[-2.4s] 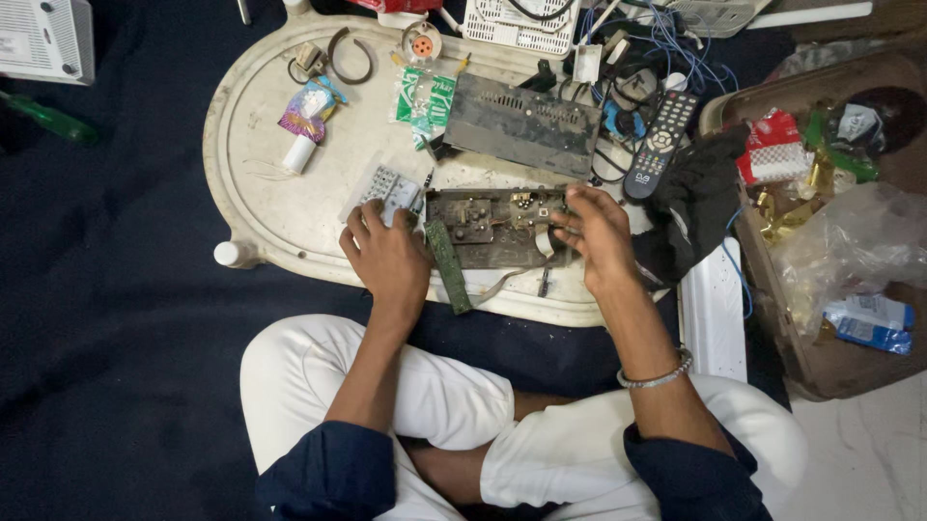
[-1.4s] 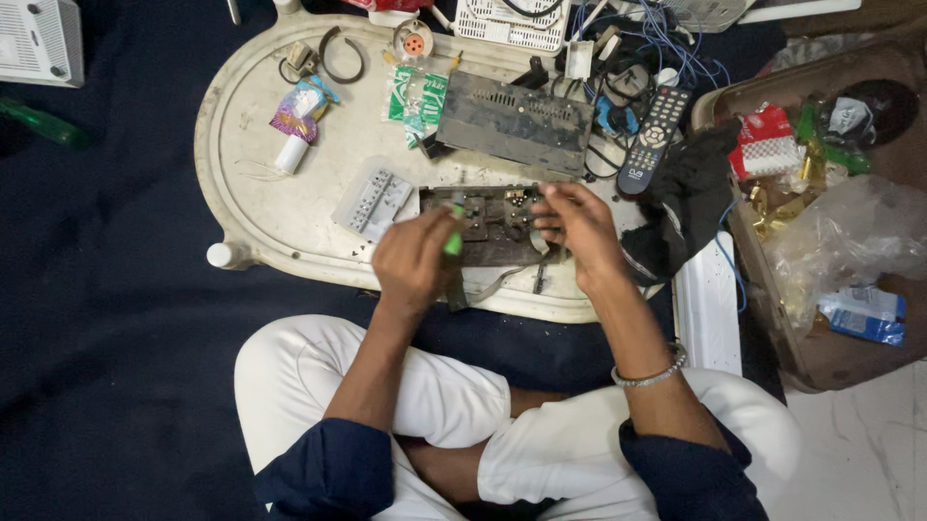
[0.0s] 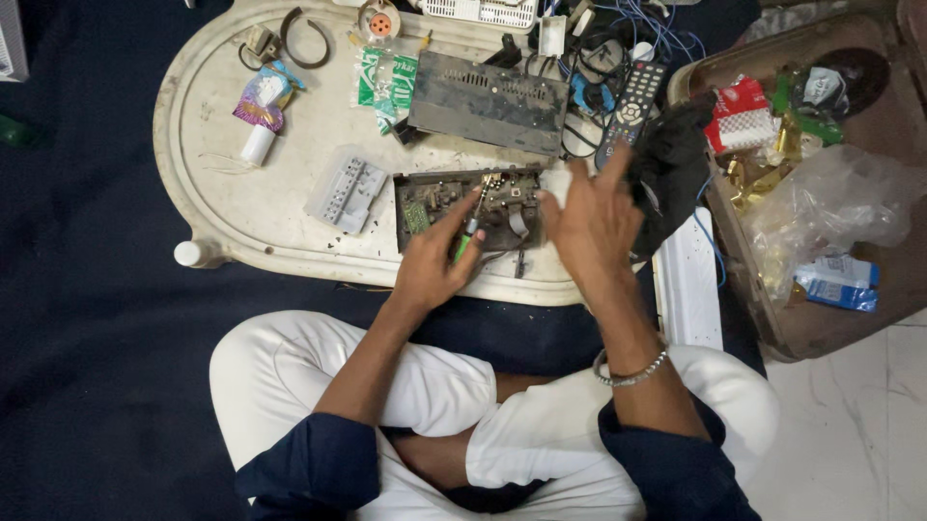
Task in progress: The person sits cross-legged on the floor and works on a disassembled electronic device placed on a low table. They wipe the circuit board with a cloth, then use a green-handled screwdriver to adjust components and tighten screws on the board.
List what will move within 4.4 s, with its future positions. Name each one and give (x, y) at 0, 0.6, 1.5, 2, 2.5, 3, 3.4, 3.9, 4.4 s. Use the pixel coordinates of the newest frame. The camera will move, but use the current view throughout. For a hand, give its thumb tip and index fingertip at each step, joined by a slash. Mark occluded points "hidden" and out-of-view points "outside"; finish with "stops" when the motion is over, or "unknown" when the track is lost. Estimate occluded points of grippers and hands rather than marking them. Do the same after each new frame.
black cloth: (666, 177) (547, 191) (533, 177) (511, 192) (509, 178) (497, 192) (503, 226) (473, 239) (473, 225)
left hand: (480, 235)/(474, 187) (483, 234)/(471, 187) (478, 239)/(472, 202) (464, 226)/(464, 182) (454, 220)/(464, 172) (446, 194)/(445, 178) (475, 237)/(471, 219) (443, 210)/(440, 180) (465, 230)/(460, 175)
right hand: (545, 200)/(579, 169) (513, 190)/(506, 171) (497, 193)/(494, 174) (491, 210)/(508, 171) (493, 217)/(484, 194) (500, 243)/(492, 208) (510, 207)/(491, 176) (471, 245)/(476, 193) (459, 228)/(484, 184)

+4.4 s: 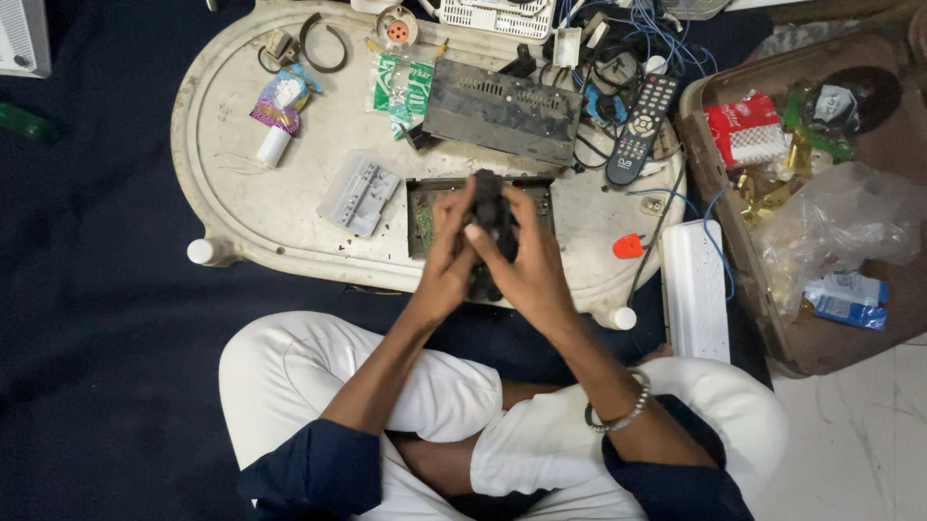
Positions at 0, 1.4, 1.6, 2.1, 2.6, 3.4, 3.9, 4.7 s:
green-handled screwdriver: hidden hidden hidden hidden hidden hidden (531, 230) (431, 177)
black cloth: (488, 232) (531, 229) (534, 232) (546, 243) (539, 235) (557, 247) (527, 250) (632, 196)
left hand: (477, 236)/(474, 181) (503, 283)/(521, 240) (504, 282)/(518, 242) (494, 261)/(471, 173) (481, 274)/(473, 176) (486, 271)/(475, 175) (515, 235)/(523, 204) (420, 168)/(434, 165)
right hand: (472, 234)/(498, 191) (546, 213)/(543, 185) (548, 209)/(547, 188) (552, 218)/(549, 188) (549, 216)/(545, 192) (562, 214)/(569, 199) (533, 204)/(529, 190) (603, 200)/(634, 161)

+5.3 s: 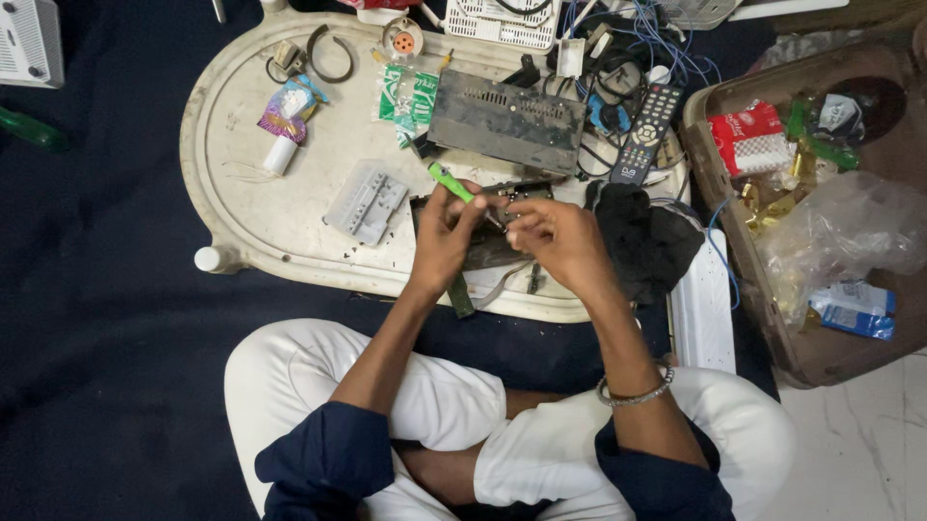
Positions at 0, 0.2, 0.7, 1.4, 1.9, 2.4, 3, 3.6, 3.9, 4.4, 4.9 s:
green-handled screwdriver: (468, 197) (479, 201) (583, 174) (598, 177) (561, 206) (549, 224) (553, 226) (539, 235) (542, 235) (541, 234) (541, 227)
left hand: (481, 199)/(480, 191) (492, 205)/(491, 187) (493, 235)/(472, 181) (485, 266)/(469, 188) (484, 274)/(477, 185) (482, 273)/(478, 186) (482, 272)/(477, 185) stops
right hand: (509, 237)/(508, 208) (510, 241)/(508, 214) (556, 197)/(557, 187) (573, 171)/(573, 169) (547, 207)/(555, 195) (536, 225)/(541, 209) (546, 226)/(544, 206) (534, 239)/(530, 216) (531, 229)/(530, 213) stops

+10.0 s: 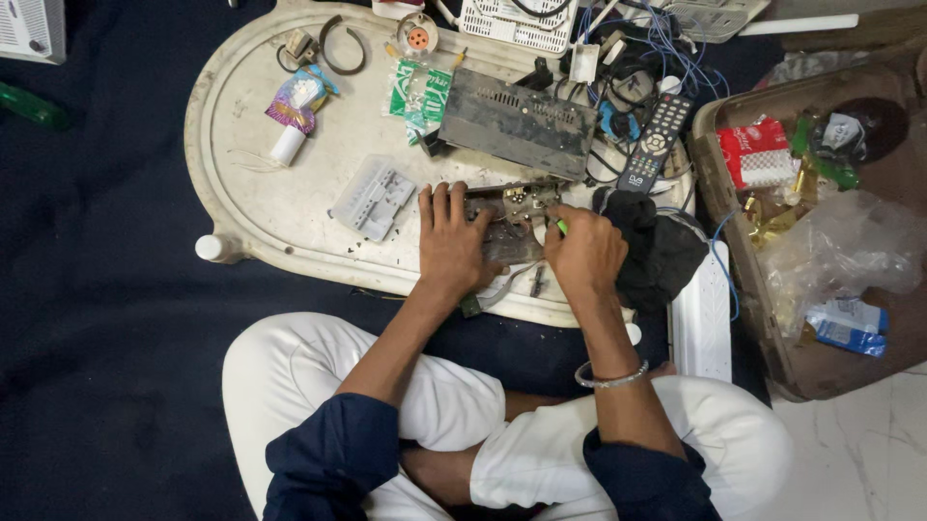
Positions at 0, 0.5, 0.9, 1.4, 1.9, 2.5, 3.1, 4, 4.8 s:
green-handled screwdriver: (559, 224) (544, 229) (547, 228) (577, 193) (577, 196) (574, 190) (587, 188) (555, 183) (559, 182)
left hand: (500, 269)/(486, 210) (500, 270)/(488, 211) (501, 270)/(489, 208) (503, 269)/(490, 208) (508, 269)/(513, 206) (507, 266)/(516, 216) (522, 253)/(499, 194) (498, 216)/(500, 209) (422, 203)/(408, 192)
right hand: (548, 227)/(548, 208) (537, 232)/(539, 213) (537, 230)/(536, 210) (572, 193)/(588, 187) (558, 200)/(596, 183) (560, 196)/(630, 161) (566, 193)/(645, 164) (525, 203)/(598, 145) (535, 197)/(599, 155)

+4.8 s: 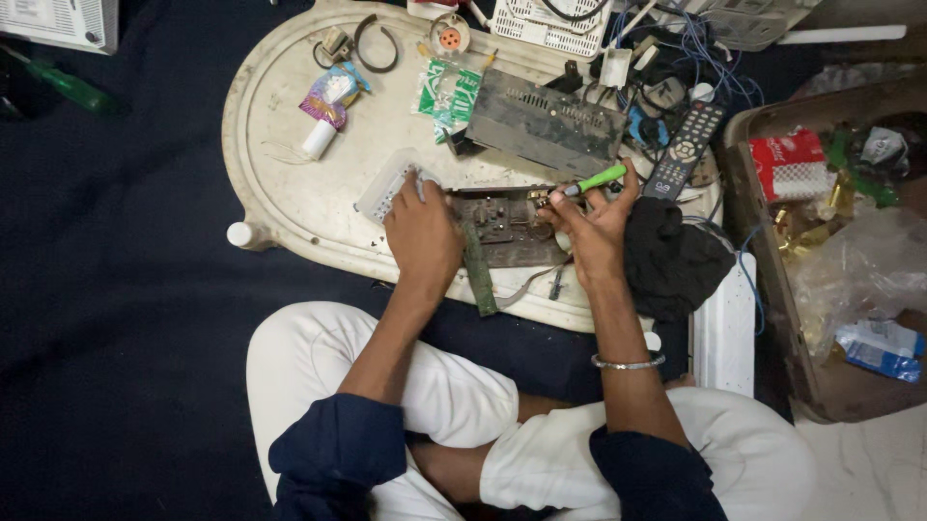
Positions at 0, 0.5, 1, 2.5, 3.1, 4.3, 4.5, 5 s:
green-handled screwdriver: (584, 185) (578, 187) (577, 187) (581, 207) (542, 213) (523, 224) stops
clear plastic screwdriver bit case: (394, 188) (417, 179) (414, 184) (443, 165) (477, 172) (464, 193) stops
left hand: (446, 200)/(432, 188) (436, 174)/(432, 171) (419, 189)/(414, 180) (458, 214)/(471, 196) (480, 226)/(488, 217) (468, 202)/(472, 191) (468, 203)/(471, 194) (471, 214)/(478, 198)
right hand: (558, 199)/(625, 159) (551, 202)/(614, 160) (551, 203)/(616, 160) (574, 200)/(582, 159) (522, 209)/(525, 224) (494, 234)/(496, 233) stops

